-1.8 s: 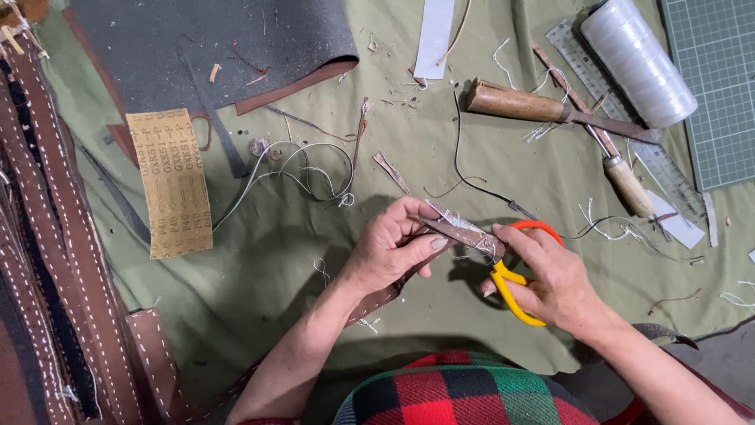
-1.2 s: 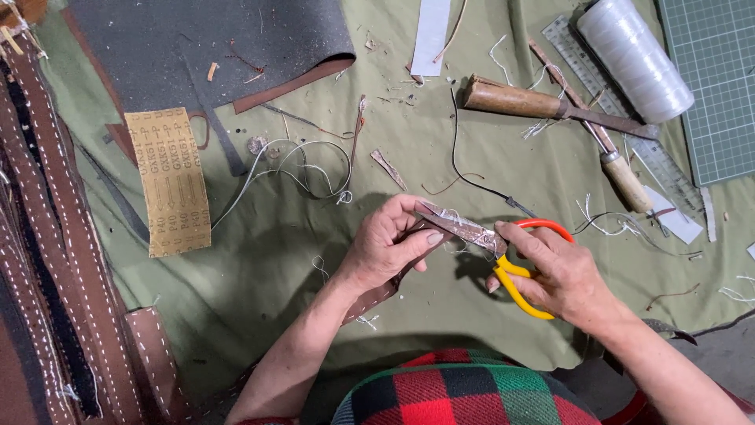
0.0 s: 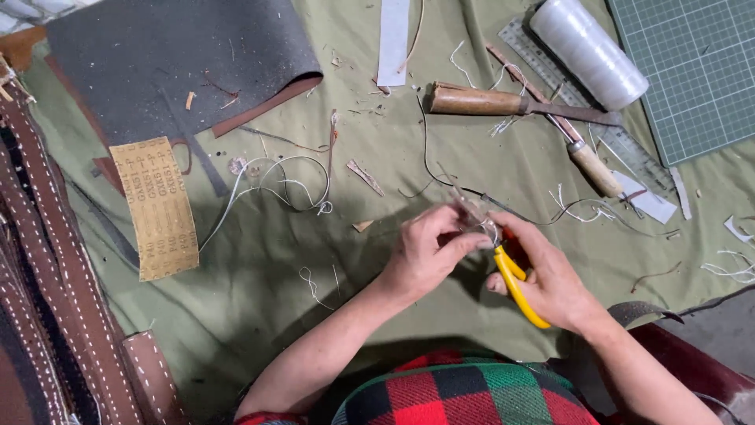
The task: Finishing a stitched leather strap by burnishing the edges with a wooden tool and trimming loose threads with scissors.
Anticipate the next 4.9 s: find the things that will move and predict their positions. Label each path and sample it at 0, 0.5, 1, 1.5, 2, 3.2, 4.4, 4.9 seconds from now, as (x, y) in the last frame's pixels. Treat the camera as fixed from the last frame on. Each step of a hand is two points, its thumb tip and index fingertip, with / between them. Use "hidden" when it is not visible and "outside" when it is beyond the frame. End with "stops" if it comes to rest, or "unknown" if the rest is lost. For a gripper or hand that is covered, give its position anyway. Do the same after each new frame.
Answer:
scissors with red and yellow handles: (495, 241) (504, 244) (498, 289) (623, 216) (590, 220) (562, 223) (559, 233) (554, 217)
tangle of thread and leather trimmings: (281, 183) (281, 183) (281, 183) (281, 183) (356, 159) (370, 177) (351, 203) hidden
left hand: (495, 239)/(481, 220) (426, 202)/(428, 204) (415, 175)/(414, 181) (309, 95)/(313, 102) (353, 178)/(366, 169) (306, 219)/(250, 187) (347, 195)/(349, 185) unknown
right hand: (478, 283)/(491, 210) (496, 287)/(500, 216) (499, 345)/(483, 259) (661, 256)/(587, 198) (604, 249)/(565, 212) (573, 251)/(545, 216) (567, 256)/(540, 226) (565, 239)/(536, 208)

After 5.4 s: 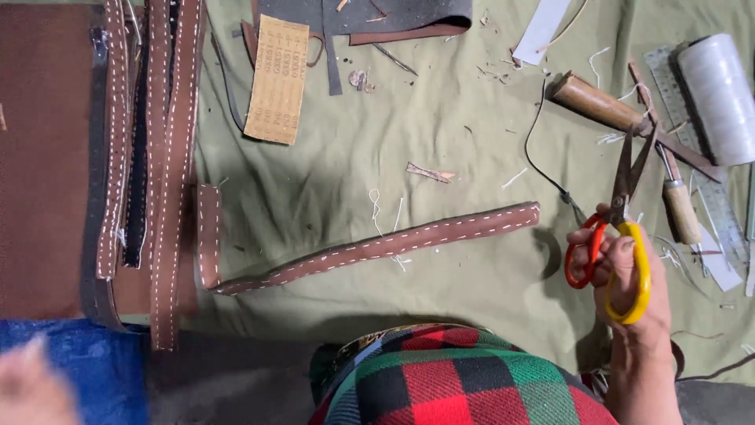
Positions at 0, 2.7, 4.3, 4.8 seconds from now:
scissors with red and yellow handles: (618, 220) (587, 238) hidden hidden
stitched brown leather strap without buckle: (336, 257) (336, 257) (596, 210) (600, 213)
left hand: (36, 337)/(29, 355) (428, 231)/(417, 204) (400, 215)/(402, 215) (386, 198)/(390, 186)
right hand: (627, 240)/(601, 212) (557, 266)/(588, 221) unknown

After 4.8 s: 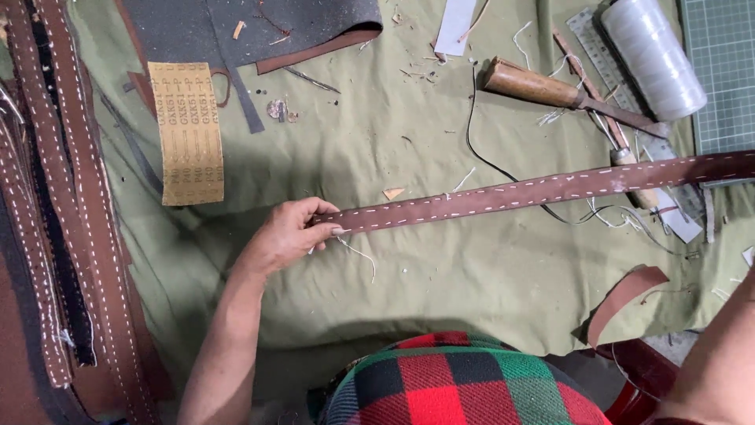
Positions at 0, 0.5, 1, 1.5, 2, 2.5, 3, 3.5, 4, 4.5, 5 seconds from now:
scissors with red and yellow handles: hidden (674, 222) (409, 238) (462, 230) (454, 257) (507, 314) (490, 332) (489, 325) (518, 317) (544, 312) (505, 289)
stitched brown leather strap without buckle: (554, 189) (539, 194) (555, 219) (610, 246) (632, 263) (598, 258) (621, 265) (616, 260) (615, 260) (534, 272) (493, 291)
left hand: (335, 231)/(338, 216) (335, 246)/(341, 213) (377, 291)/(380, 263) (317, 294)/(326, 279) (444, 319)/(447, 293) (409, 266)/(411, 250) (441, 298)/(441, 283) (446, 302)/(444, 286) (427, 287)/(428, 273) (291, 231)/(299, 230) (266, 262)/(276, 262)

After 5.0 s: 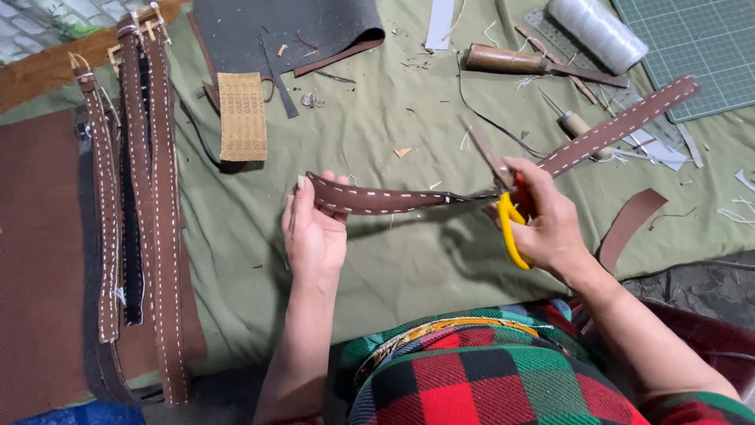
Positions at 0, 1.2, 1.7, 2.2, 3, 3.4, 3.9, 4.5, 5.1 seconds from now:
scissors with red and yellow handles: (505, 196) (480, 182) (572, 174) (669, 164) stops
stitched brown leather strap without buckle: (493, 194) (478, 210) (445, 161) (425, 155) (405, 120) (401, 116) (397, 127) stops
left hand: (300, 179)/(308, 183) (423, 205)/(425, 209) (348, 172)/(348, 164) (317, 177)/(317, 167) (313, 136)/(316, 135) (322, 133)/(325, 135) (327, 136)/(329, 137) (330, 138)/(331, 141) (327, 136)/(327, 147)
right hand: (495, 208)/(516, 161) (475, 207)/(477, 166) (546, 198)/(572, 162) (663, 170)/(684, 164) (453, 143)/(453, 142) (443, 156)/(446, 137) (405, 245)/(391, 246) (447, 234)/(431, 231) outside

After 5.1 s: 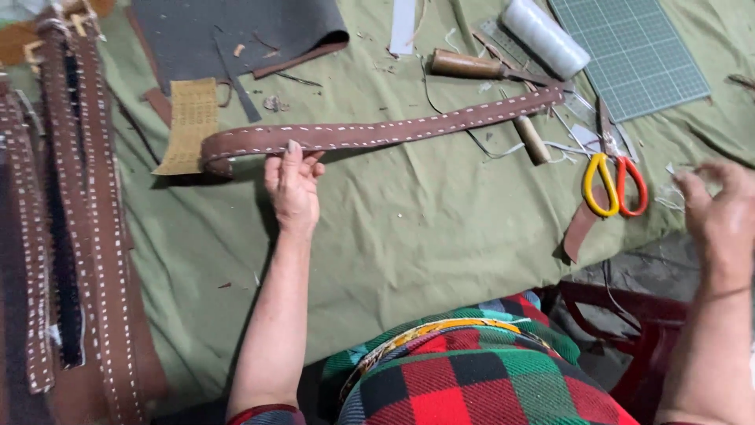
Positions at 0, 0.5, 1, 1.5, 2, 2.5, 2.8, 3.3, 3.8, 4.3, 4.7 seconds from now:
stitched brown leather strap without buckle: (372, 135) (403, 155) (424, 108) (453, 126) (443, 127) (453, 113) (458, 136) (443, 120) (404, 146) (393, 152) (373, 151)
left hand: (293, 145)/(293, 157) (296, 161)/(302, 145) (214, 139)/(233, 132) (180, 163)/(220, 179) (194, 151)/(246, 173) (211, 153)/(245, 171) (241, 148)/(282, 171) (167, 153)/(218, 173) (158, 150)/(126, 160) (427, 174)/(429, 175) (399, 141)/(406, 152)
right hand: (688, 173)/(694, 166) (438, 152)/(415, 172) (533, 56)/(515, 70) (511, 90)/(514, 102) (515, 88)/(520, 101) (524, 79)/(523, 99) (480, 106)/(485, 127) (538, 73)/(537, 93) (490, 85)/(482, 100) (481, 97)/(476, 103) (478, 100)/(460, 108)

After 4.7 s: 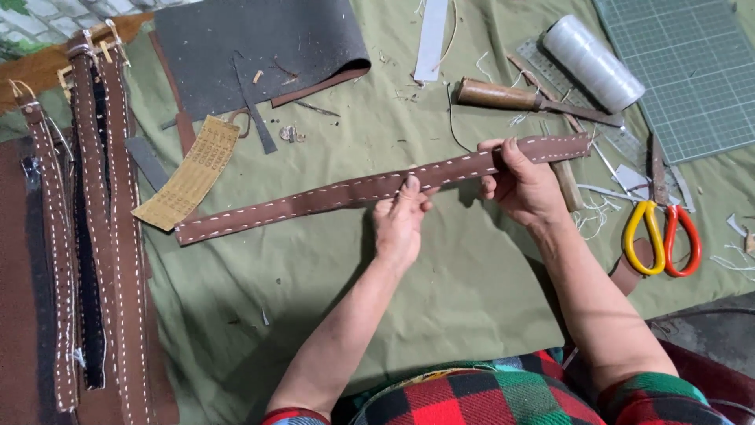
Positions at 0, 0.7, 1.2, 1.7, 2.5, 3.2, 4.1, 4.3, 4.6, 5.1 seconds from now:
stitched brown leather strap without buckle: (387, 185) (394, 199) (391, 188) (395, 185) (365, 191) (376, 190) (392, 185) (387, 187) (358, 195) (419, 176)
left hand: (415, 176)/(423, 186) (425, 187)/(422, 173) (395, 187)/(400, 191) (385, 179)/(402, 184) (389, 182)/(402, 186) (386, 179)/(402, 188) (388, 177)/(406, 185) (391, 178)/(404, 188) (401, 181)/(403, 177) (347, 172)/(354, 165)
right hand: (504, 138)/(484, 143) (479, 154)/(479, 166) (505, 133)/(489, 141) (507, 131)/(491, 147) (503, 131)/(493, 152) (505, 133)/(492, 156) (499, 134)/(488, 153) (500, 135)/(490, 156) (492, 138)/(487, 147) (553, 117)/(546, 125)

